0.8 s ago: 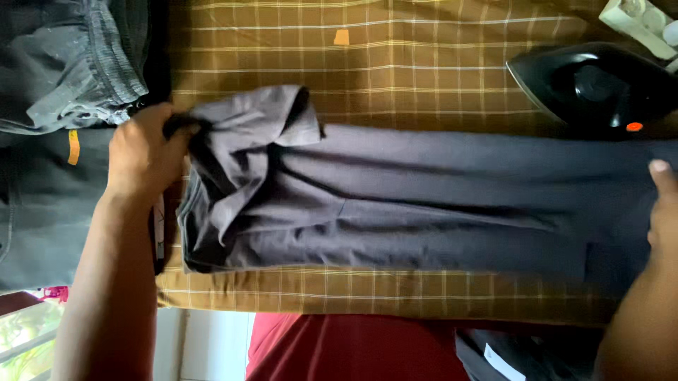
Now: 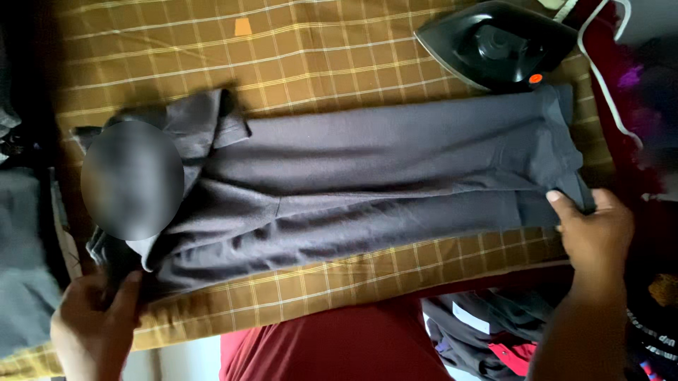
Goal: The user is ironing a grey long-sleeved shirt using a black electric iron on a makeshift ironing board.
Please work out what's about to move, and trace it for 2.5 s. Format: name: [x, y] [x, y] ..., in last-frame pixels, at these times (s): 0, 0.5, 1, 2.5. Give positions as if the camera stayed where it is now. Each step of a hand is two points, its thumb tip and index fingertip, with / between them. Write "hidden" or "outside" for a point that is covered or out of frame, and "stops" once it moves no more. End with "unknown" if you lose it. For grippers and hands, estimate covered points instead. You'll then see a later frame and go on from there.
left hand: [133, 278]/[117, 290] [236, 276]/[243, 260] [352, 227]/[356, 196] [350, 202]/[359, 192]
right hand: [556, 196]/[571, 206] [482, 213]/[481, 210] [485, 205]/[510, 185] [455, 175]/[451, 158]

